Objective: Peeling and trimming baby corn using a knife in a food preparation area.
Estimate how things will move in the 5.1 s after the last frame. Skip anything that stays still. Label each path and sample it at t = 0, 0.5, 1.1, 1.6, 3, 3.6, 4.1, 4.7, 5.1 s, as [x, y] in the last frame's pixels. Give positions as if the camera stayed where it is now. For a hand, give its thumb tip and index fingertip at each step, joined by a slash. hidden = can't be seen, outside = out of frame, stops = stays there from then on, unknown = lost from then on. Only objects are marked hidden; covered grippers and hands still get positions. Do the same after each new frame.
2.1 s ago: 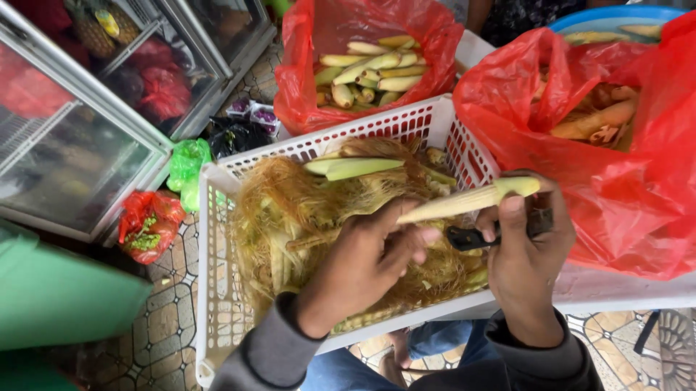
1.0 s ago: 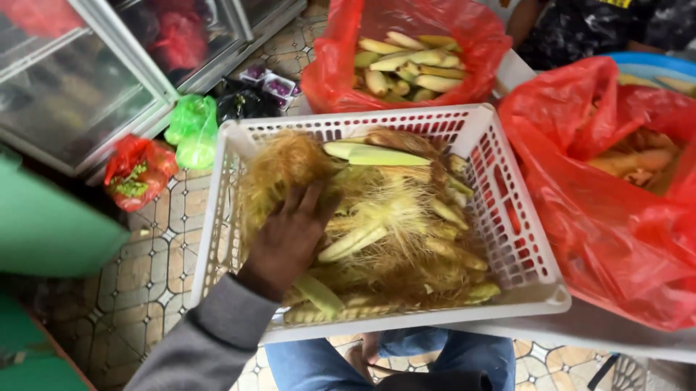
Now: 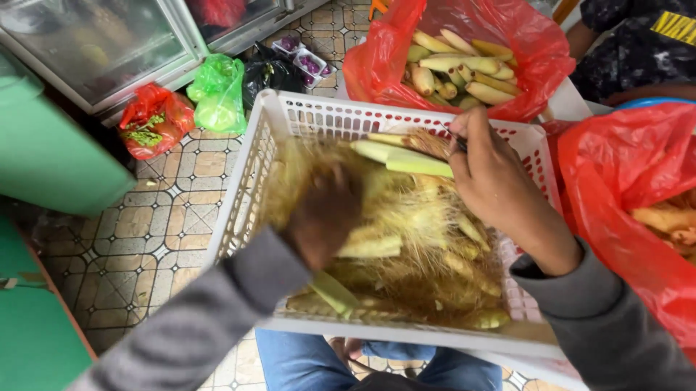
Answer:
black utility knife: [460, 142] [468, 144] [486, 133] [504, 119] [476, 137] [495, 124] [488, 122] [489, 146] [490, 150]
baby corn ear with green base: [405, 159] [414, 164] [435, 120] [405, 132] [404, 126] [468, 89] [453, 83] [469, 74] [480, 81]
clump of golden corn silk: [315, 179] [354, 243] stops
left hand: [343, 190]/[351, 163] [378, 169]/[387, 154] [391, 152]/[397, 145] [384, 121]/[390, 125] [416, 120]/[426, 85] [429, 127]/[415, 90] [444, 144]/[438, 102] [442, 135]/[438, 91] [447, 147]/[441, 99]
right hand: [450, 154]/[449, 140] [465, 157]/[459, 134] [457, 138]/[471, 97] [478, 122]/[496, 104] [480, 141]/[473, 130] [502, 132]/[495, 119] [489, 134]/[490, 115] [468, 146]/[468, 132] [470, 149]/[473, 136]

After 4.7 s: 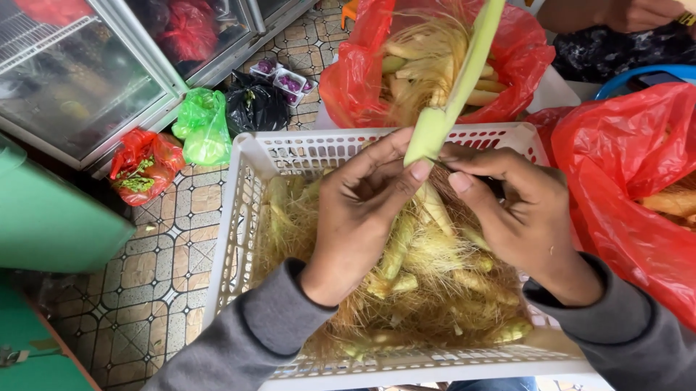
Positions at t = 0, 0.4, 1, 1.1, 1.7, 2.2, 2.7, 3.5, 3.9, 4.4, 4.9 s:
black utility knife: [478, 177] [480, 181] [479, 186] [478, 187] [477, 193] [485, 185] [487, 188] [485, 189] [487, 183] [482, 177] [462, 164]
baby corn ear with green base: [444, 103] [457, 109] [457, 112] [456, 112] [468, 130] [469, 116] [472, 120] [460, 126] [465, 127] [458, 122] [449, 131]
left hand: [425, 179]/[413, 129] [434, 189]/[418, 140] [436, 192]/[416, 144] [436, 192]/[417, 144] [432, 188]/[411, 145] [442, 198]/[418, 144] [430, 182]/[409, 135] [432, 181]/[414, 146] [436, 182]/[417, 139] [427, 178]/[419, 143] [426, 175]/[425, 153]
right hand: [456, 180]/[454, 165] [459, 183]/[460, 168] [456, 187]/[460, 174] [456, 187]/[460, 176] [454, 195]/[460, 182] [456, 187]/[464, 175] [458, 184]/[466, 176] [455, 183]/[459, 175] [460, 178]/[464, 169] [460, 178]/[465, 168] [459, 177]/[460, 178]

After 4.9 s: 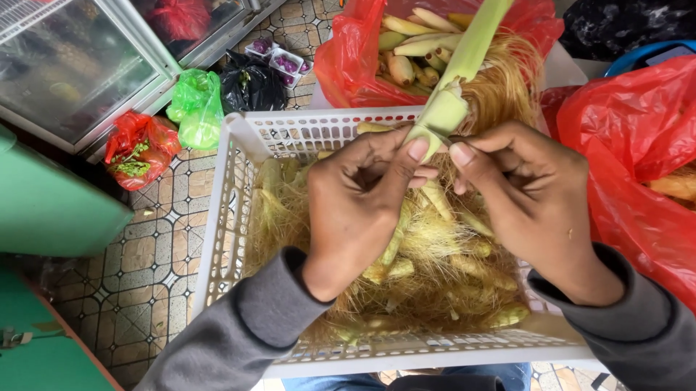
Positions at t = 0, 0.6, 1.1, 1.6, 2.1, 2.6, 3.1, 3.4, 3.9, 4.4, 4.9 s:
black utility knife: [462, 143] [466, 175] [473, 176] [470, 145] [520, 163] [537, 178] [553, 171] [558, 177] [557, 178] [563, 174] [520, 167]
baby corn ear with green base: [448, 106] [449, 114] [454, 110] [450, 105] [459, 106] [450, 136] [440, 142] [438, 145] [434, 147] [420, 141] [430, 166]
green corn husk piece: hidden hidden hidden hidden [448, 69] [460, 106] [463, 118] [460, 123] [458, 130] [451, 123] [468, 166]
left hand: [422, 154]/[422, 130] [414, 146]/[433, 146] [433, 159]/[432, 130] [415, 144]/[435, 135] [417, 150]/[419, 111] [399, 149]/[411, 116] [388, 159]/[416, 120] [391, 157]/[416, 128] [381, 163]/[409, 120] [369, 152]/[388, 109] [385, 162]/[408, 132]
right hand: [458, 157]/[460, 158] [458, 159]/[463, 170] [467, 156]/[471, 165] [455, 159]/[465, 168] [545, 141]/[533, 127] [500, 136]/[495, 128] [475, 153]/[470, 145] [471, 155]/[467, 148] [471, 159]/[467, 151] [493, 146]/[486, 148] [490, 165]/[467, 144]

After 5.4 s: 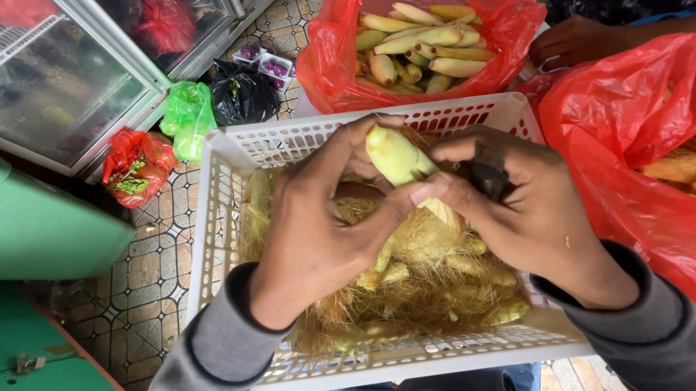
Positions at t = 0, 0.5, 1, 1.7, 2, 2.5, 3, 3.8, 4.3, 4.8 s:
black utility knife: [487, 174] [498, 171] [505, 171] [489, 170] [495, 158] [528, 131] [515, 131] [479, 163] stops
baby corn ear with green base: [411, 172] [416, 183] [443, 186] [435, 174] [438, 162] [469, 128] [452, 142] [427, 161] [418, 162] [415, 166]
green corn husk piece: [434, 162] [434, 152] [417, 191] [403, 203] [376, 188] [385, 200] [363, 224] stops
left hand: [418, 194]/[394, 131] [416, 199]/[389, 104] [426, 200]/[424, 156] [440, 209]/[426, 168] [416, 175]/[423, 171] [428, 205]/[443, 184] [386, 158]/[383, 113] [413, 182]/[402, 163] [410, 183]/[398, 147] [379, 151]/[383, 154]
right hand: [436, 188]/[430, 163] [447, 167]/[447, 188] [448, 170]/[452, 161] [440, 175]/[419, 136] [465, 148]/[433, 95] [503, 112]/[471, 95] [479, 128]/[465, 101] [433, 149]/[448, 151] [431, 146]/[443, 152] [430, 147]/[450, 158]

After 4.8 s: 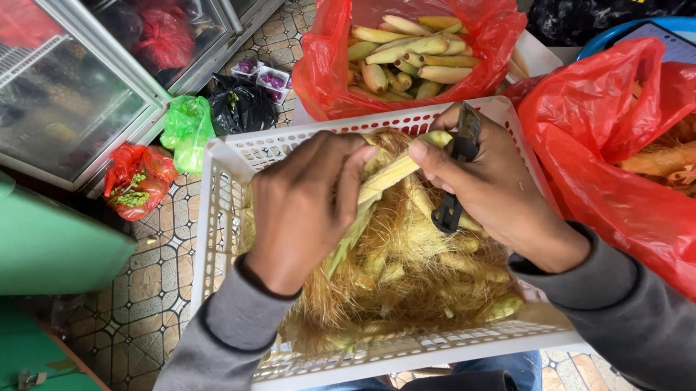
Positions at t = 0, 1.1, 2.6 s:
black utility knife: [458, 165] [484, 145] [463, 152]
baby corn ear with green base: [400, 167] [421, 127] [410, 139]
left hand: [365, 153]/[369, 156] [322, 152]/[339, 159] [367, 161]/[371, 152]
right hand: [413, 148]/[433, 159] [471, 106]/[478, 117] [435, 130]/[441, 131]

